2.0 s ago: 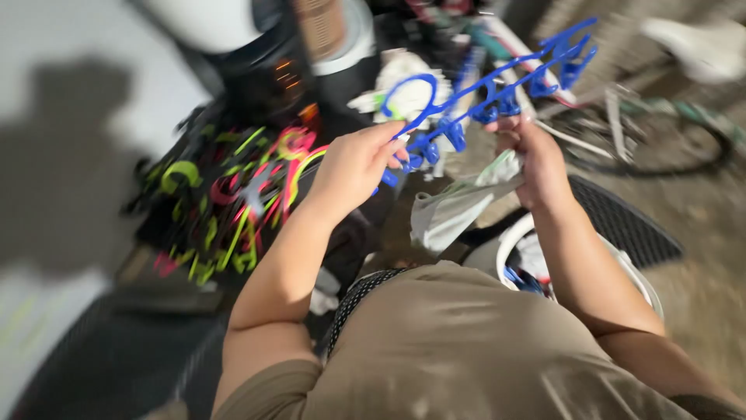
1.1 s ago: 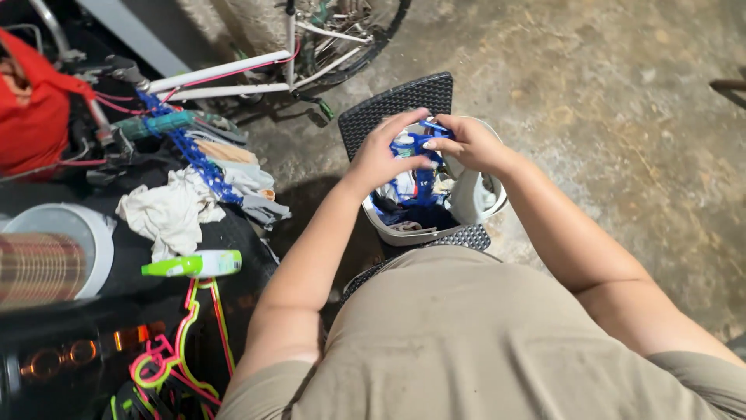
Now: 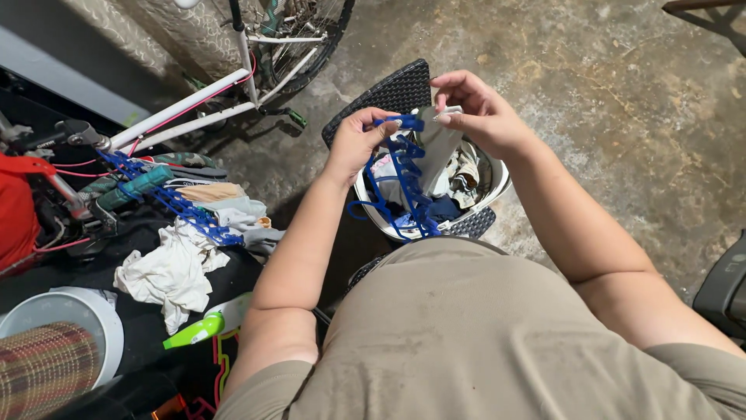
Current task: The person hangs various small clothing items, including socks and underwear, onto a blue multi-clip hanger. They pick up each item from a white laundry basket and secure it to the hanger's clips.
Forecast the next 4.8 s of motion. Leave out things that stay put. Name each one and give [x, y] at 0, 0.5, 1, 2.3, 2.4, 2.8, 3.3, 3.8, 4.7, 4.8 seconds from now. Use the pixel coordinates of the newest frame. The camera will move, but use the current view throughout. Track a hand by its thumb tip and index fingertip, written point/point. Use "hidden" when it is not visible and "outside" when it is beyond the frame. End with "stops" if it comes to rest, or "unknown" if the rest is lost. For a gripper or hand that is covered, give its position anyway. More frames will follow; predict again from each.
blue multi-clip hanger: [400, 181] [393, 183] [393, 180] [301, 234] [309, 225] [332, 213] [355, 218] [360, 221] [361, 205] [369, 200]
pale green underwear: [438, 146] [428, 160] [421, 179] [335, 82] [346, 85] [334, 105] [341, 114] [348, 117] [348, 112] [355, 109]
black and gray underwear: [385, 175] [385, 175] [385, 175] [385, 175] [385, 175] [374, 156] [420, 157] [415, 161] [426, 125] [425, 156]
left hand: [396, 127]/[398, 120] [391, 108]/[395, 103] [369, 131]/[354, 122] [287, 154]/[307, 167] [297, 155]/[317, 164] [318, 153]/[339, 153] [357, 158]/[372, 161] [355, 169]/[370, 171] [356, 159]/[356, 158] [366, 153]/[363, 150]
right hand: [444, 120]/[436, 87] [427, 125]/[436, 116] [404, 140]/[403, 149] [379, 97]/[378, 67] [383, 115]/[380, 104] [396, 156]/[391, 158] [475, 159]/[483, 151] [432, 137]/[431, 131] [441, 94]/[439, 97] [416, 140]/[419, 130]

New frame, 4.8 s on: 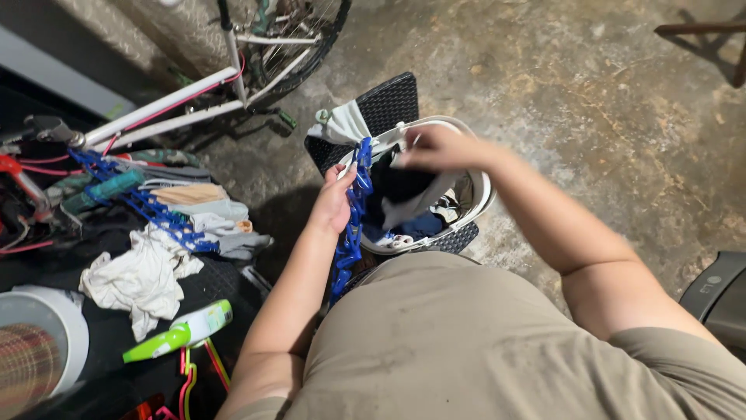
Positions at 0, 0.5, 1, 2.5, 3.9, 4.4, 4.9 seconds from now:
blue multi-clip hanger: [354, 216] [372, 195] [368, 197] [347, 186] [303, 183] [244, 200] [208, 187]
pale green underwear: [343, 123] [345, 126] [352, 123] [332, 120] [319, 107] [245, 130] [258, 186]
black and gray underwear: [408, 187] [410, 210] [412, 207] [383, 194] [351, 179] [319, 140] [299, 120]
left hand: [353, 168]/[350, 164] [369, 167]/[361, 160] [378, 165]/[369, 153] [360, 142]/[344, 140] [294, 159]/[305, 166] [221, 189]/[246, 177] [177, 171]/[204, 154]
right hand: [403, 162]/[407, 150] [381, 184]/[393, 161] [391, 166]/[402, 173] [392, 161]/[400, 163] [366, 195]/[364, 156] [332, 91]/[335, 90] [338, 79]/[340, 76]

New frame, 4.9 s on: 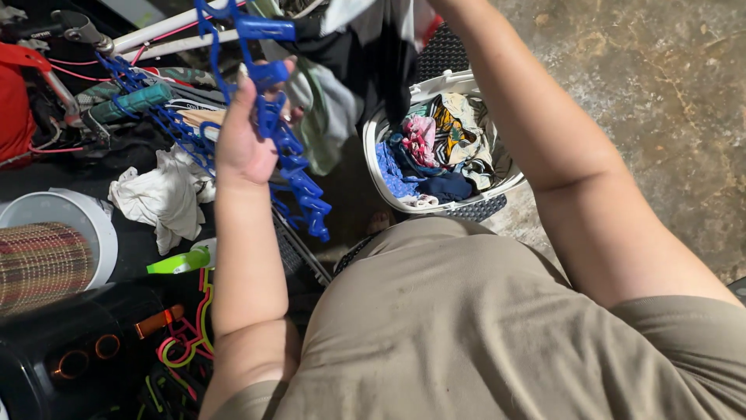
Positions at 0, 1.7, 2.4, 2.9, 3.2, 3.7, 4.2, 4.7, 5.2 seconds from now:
blue multi-clip hanger: [268, 105] [373, 120] [383, 129] [389, 127] [398, 122] [412, 126] [410, 126] [402, 126] [397, 131]
pale green underwear: [321, 114] [378, 51] [361, 93] [364, 78] [370, 70] [376, 79] [386, 75] [393, 65] [390, 79]
black and gray underwear: [367, 47] [419, 59] hidden hidden hidden hidden hidden [371, 65] [369, 63]
blue plaid shorts: hidden hidden [495, 148] [488, 138] [489, 138] [476, 131] [471, 145] [441, 153] [452, 163]
left hand: [240, 80]/[268, 66] [366, 71]/[394, 78] [389, 83]/[395, 82] [397, 77]/[399, 83] [410, 71]/[412, 77] [431, 82]/[431, 91] [429, 79]/[436, 86] [408, 82]/[421, 77] [405, 111]/[411, 110]

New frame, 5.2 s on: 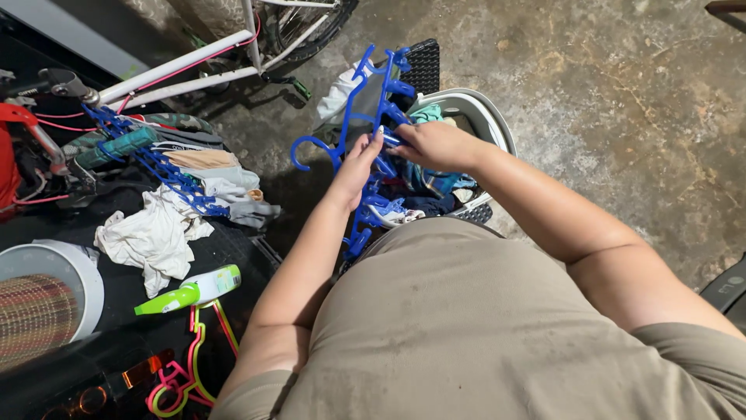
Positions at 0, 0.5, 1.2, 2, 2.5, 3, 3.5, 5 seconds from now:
blue multi-clip hanger: [373, 152] [290, 150] [295, 189] [337, 147] [338, 161] [348, 155] [347, 154] [366, 157]
pale green underwear: [361, 105] [289, 50] hidden hidden hidden hidden hidden hidden
black and gray underwear: [340, 93] [344, 87] [319, 136] [367, 101] [366, 117] [375, 110] [376, 112] [386, 103]
blue plaid shorts: [429, 177] [379, 147] [313, 175] hidden hidden hidden hidden hidden
blue dotted underwear: [383, 198] [383, 198] [383, 198] [383, 198] [411, 165] [536, 63] [464, 168] [460, 190]
pink polka-dot underwear: [408, 157] [408, 157] [379, 158] [470, 169] stops
left hand: [378, 133]/[385, 132] [281, 131]/[298, 129] [284, 157]/[296, 158] [333, 121]/[350, 119] [329, 128]/[343, 134] [346, 121]/[356, 125] [345, 121]/[357, 125] [361, 115]/[386, 121]
right hand: [394, 154]/[405, 141] [372, 175]/[366, 150] [395, 189]/[391, 177] [408, 210]/[396, 184] [444, 134]/[433, 132] [551, 38]/[528, 6] [487, 235]/[484, 230] [394, 164]/[391, 156]

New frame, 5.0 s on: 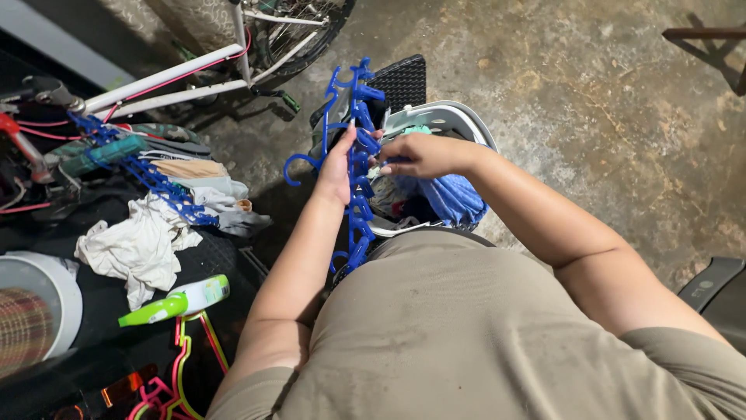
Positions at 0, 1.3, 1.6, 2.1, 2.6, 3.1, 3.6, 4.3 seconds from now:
blue multi-clip hanger: [357, 166] [362, 166] [360, 166] [302, 166] [243, 162] [246, 144] [334, 162] [355, 115]
black and gray underwear: [375, 114] hidden hidden [338, 112] [270, 84] [287, 99] [369, 117] [411, 83]
blue dotted underwear: [449, 196] [436, 179] [437, 178] [414, 172] [399, 101] [387, 178] [372, 192] [424, 197]
left hand: [351, 126]/[375, 131] [364, 133]/[376, 129] [372, 147]/[381, 150] [287, 141]/[312, 145] [236, 147]/[256, 139] [257, 162]/[266, 145] [327, 133]/[348, 137] [364, 83]/[371, 92]
right hand: [384, 172]/[381, 164] [379, 124]/[386, 126] [391, 121]/[397, 125] [468, 184]/[465, 169] [462, 44]/[464, 40] [412, 188]/[413, 164] [368, 178]/[363, 161] [412, 150]/[417, 110]

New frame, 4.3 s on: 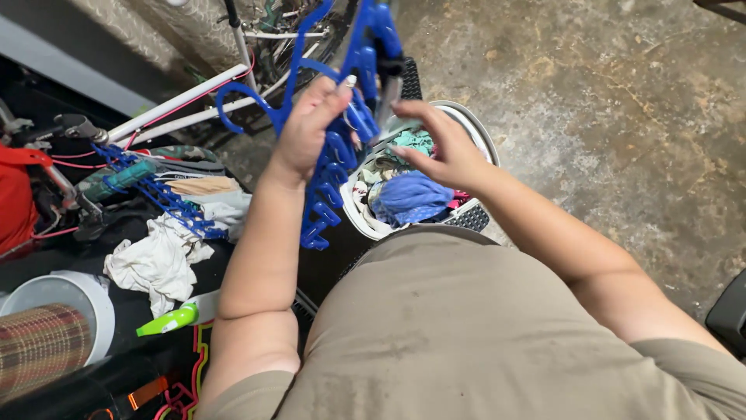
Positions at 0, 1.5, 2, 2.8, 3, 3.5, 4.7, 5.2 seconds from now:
blue multi-clip hanger: [338, 123] [300, 180] [206, 170] [260, 213] [263, 212] [281, 229] [290, 229] [284, 227]
pale green underwear: hidden [378, 118] [278, 185] [303, 151] [290, 160] [311, 155] [323, 149] [307, 175]
black and gray underwear: [390, 87] [373, 185] [468, 98] [430, 147] [481, 123] [476, 155] [487, 162] [487, 162]
blue plaid shorts: hidden [381, 165] [381, 165] [357, 141] [402, 107] [431, 127] [413, 120] [413, 120]
blue dotted underwear: [414, 198] hidden hidden [412, 185] [447, 148] [437, 169] [447, 162] [447, 162]
pink polka-dot underwear: [459, 198] [459, 198] [459, 198] [459, 198] hidden hidden [423, 194] [447, 179]
navy garment: [427, 203] [427, 203] [427, 203] [427, 203] [427, 203] [427, 203] [436, 210] [429, 162]
left hand: [344, 91]/[353, 99] [279, 172]/[297, 174] [221, 176]/[225, 163] [276, 207]/[275, 202] [277, 203]/[277, 196] [288, 216]/[292, 213] [290, 216]/[303, 213] [284, 213]/[296, 210]
right hand: [399, 153]/[401, 114] [434, 162]/[412, 155] [551, 57]/[553, 35] [424, 167]/[417, 152] [482, 123]/[481, 106] [461, 171]/[453, 155] [430, 206]/[423, 197] [435, 131]/[428, 120]

